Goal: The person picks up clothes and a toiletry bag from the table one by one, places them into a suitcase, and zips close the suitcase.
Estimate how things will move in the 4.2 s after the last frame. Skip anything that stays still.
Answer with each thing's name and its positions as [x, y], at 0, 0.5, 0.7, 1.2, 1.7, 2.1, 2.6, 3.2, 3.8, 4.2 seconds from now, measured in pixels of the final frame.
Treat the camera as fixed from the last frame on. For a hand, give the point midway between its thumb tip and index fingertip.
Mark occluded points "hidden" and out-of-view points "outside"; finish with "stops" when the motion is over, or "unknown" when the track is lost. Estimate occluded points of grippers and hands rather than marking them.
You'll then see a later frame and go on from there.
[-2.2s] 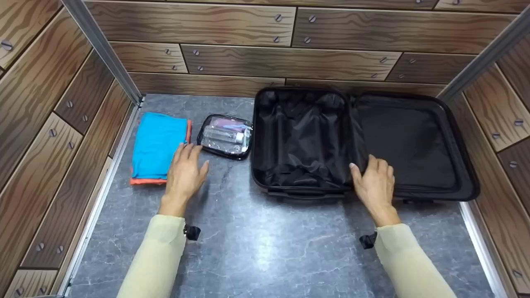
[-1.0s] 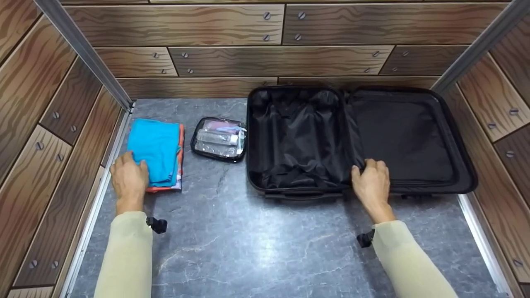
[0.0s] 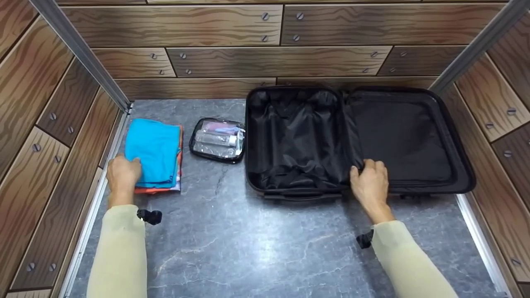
folded blue garment: [153, 153] [155, 153] [156, 153] [156, 150] [160, 144] [161, 141] [183, 126] [246, 118] [283, 130] [282, 137]
left hand: [143, 161] [147, 158] [147, 156] [150, 153] [158, 145] [162, 142] [184, 128] [247, 117] [283, 128] [283, 133]

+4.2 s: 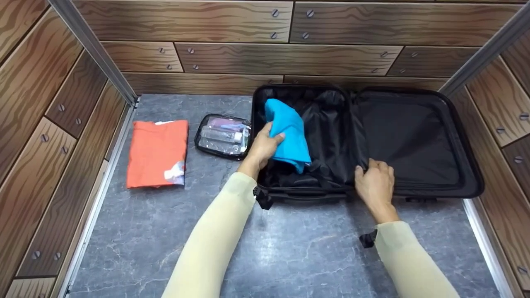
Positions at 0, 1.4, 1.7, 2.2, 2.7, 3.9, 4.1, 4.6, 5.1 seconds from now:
folded blue garment: [288, 135] [278, 141] stops
left hand: [289, 131] [292, 159] [292, 159] [292, 163] [289, 153] [164, 155] [156, 161] stops

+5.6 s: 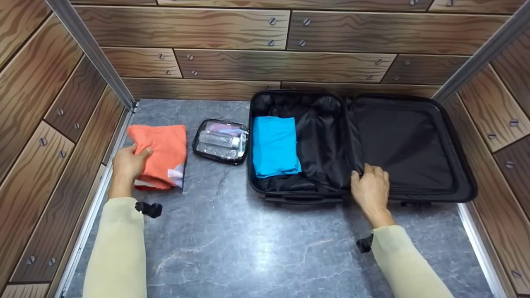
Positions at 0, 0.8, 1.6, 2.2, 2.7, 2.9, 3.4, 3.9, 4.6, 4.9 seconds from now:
folded orange shirt with print: [159, 156] [164, 160] [165, 155] [184, 134] [214, 124] [234, 119] [281, 128] [284, 137] [281, 145] [281, 146]
left hand: [159, 151] [164, 166] [171, 153] [189, 134] [218, 124] [235, 118] [278, 125] [284, 133] [270, 140] [276, 145]

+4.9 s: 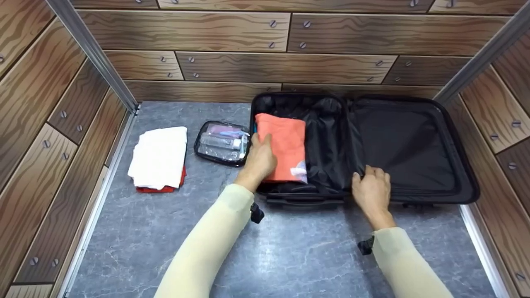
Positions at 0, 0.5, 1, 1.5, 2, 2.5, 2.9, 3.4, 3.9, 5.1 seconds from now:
left hand: [277, 147] [289, 168] [288, 165] [283, 166] [283, 161] [275, 148] [263, 149] [226, 150] [187, 159] [157, 171]

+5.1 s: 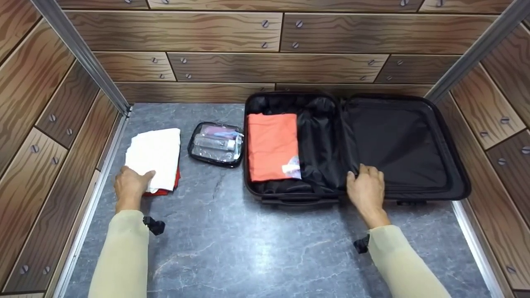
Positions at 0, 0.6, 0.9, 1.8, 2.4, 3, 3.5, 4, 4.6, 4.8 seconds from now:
left hand: [151, 174] [154, 175] [151, 176] [154, 168] [157, 169] [160, 171] [162, 169] [161, 166] [160, 172] [157, 173]

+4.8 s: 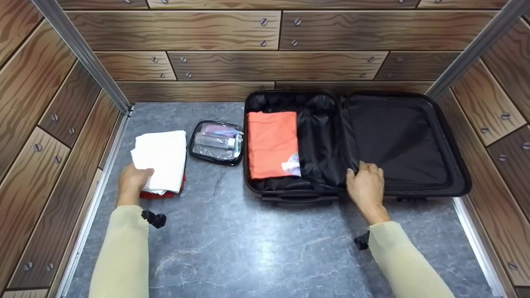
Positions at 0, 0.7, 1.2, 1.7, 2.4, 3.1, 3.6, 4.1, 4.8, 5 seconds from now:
folded white garment: [160, 161] [160, 161] [160, 159] [160, 162] [161, 159] [163, 156] [172, 143] [205, 131] [273, 136] [276, 140]
left hand: [158, 171] [156, 175] [164, 167] [155, 172] [155, 161] [157, 154] [166, 140] [200, 128] [263, 129] [267, 133]

